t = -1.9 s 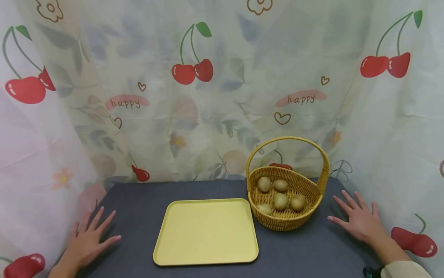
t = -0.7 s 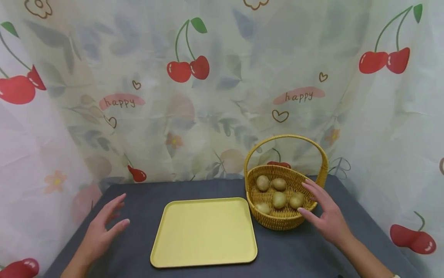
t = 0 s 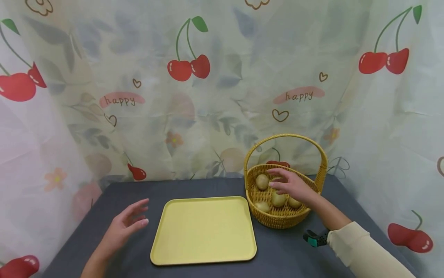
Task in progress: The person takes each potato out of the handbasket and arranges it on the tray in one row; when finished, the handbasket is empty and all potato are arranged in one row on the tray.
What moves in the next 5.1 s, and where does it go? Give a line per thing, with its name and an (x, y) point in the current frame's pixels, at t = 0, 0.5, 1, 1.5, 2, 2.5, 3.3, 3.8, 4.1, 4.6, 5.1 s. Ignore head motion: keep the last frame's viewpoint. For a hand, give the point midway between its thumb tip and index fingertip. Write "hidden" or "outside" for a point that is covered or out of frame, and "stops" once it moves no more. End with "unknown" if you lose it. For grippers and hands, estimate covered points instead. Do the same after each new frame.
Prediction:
yellow-brown potato: (262, 207) (262, 207) (260, 206) (266, 197) (260, 189) (237, 187) (200, 205) (175, 225) (166, 229) (164, 232) (163, 235)
left hand: (152, 207) (165, 223) (163, 228) stops
right hand: (266, 176) (255, 195) (256, 204) (260, 193) (253, 183) (231, 184) (195, 201) (173, 221) (164, 225) stops

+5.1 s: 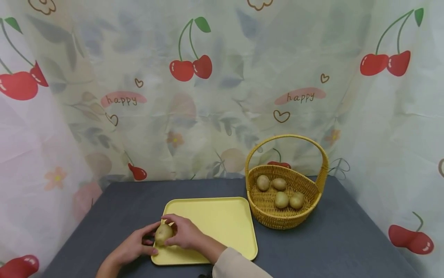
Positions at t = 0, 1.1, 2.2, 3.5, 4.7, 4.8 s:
yellow-brown potato: (281, 200) (281, 200) (281, 200) (279, 202) (248, 194) (243, 195)
right hand: (166, 227) (212, 206) (266, 180) (274, 207) (239, 193) (234, 194)

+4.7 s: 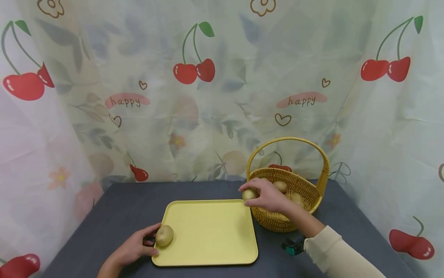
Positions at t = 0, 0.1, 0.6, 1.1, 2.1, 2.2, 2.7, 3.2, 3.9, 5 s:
yellow-brown potato: (250, 196) (244, 197) (216, 210) (195, 226) (180, 233) stops
right hand: (241, 195) (235, 196) (209, 209) (190, 225) (175, 229) (175, 229) (176, 229) (193, 223) (247, 194) (281, 196)

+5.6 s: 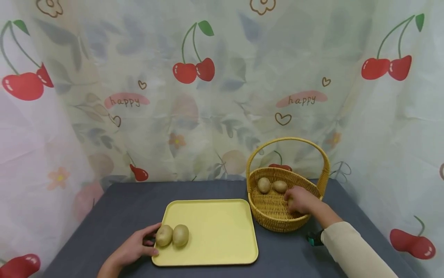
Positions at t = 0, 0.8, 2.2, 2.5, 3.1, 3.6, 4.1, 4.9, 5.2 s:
yellow-brown potato: (293, 204) (272, 199) (201, 228) (197, 232) stops
right hand: (284, 203) (264, 196) (197, 220) (193, 225) (192, 226) (208, 208) (234, 185) (263, 173) (266, 174)

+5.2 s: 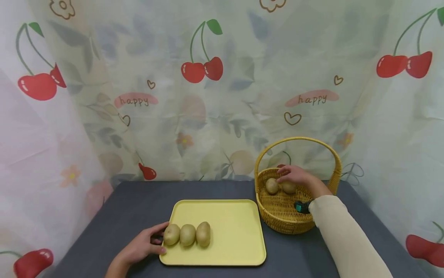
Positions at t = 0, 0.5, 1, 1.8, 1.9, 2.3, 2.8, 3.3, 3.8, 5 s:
yellow-brown potato: (289, 187) (289, 189) (286, 190) (281, 186) (280, 189) (275, 198) (261, 214) (234, 229) (220, 231) (218, 233)
right hand: (274, 174) (279, 185) (280, 190) (276, 187) (275, 189) (270, 198) (255, 213) (229, 227) (216, 228) (218, 225)

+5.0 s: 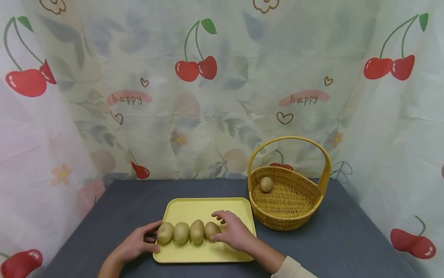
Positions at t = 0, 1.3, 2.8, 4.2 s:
yellow-brown potato: (266, 185) (266, 185) (268, 191) (263, 199)
right hand: (212, 223) (257, 172) (263, 190) (257, 197)

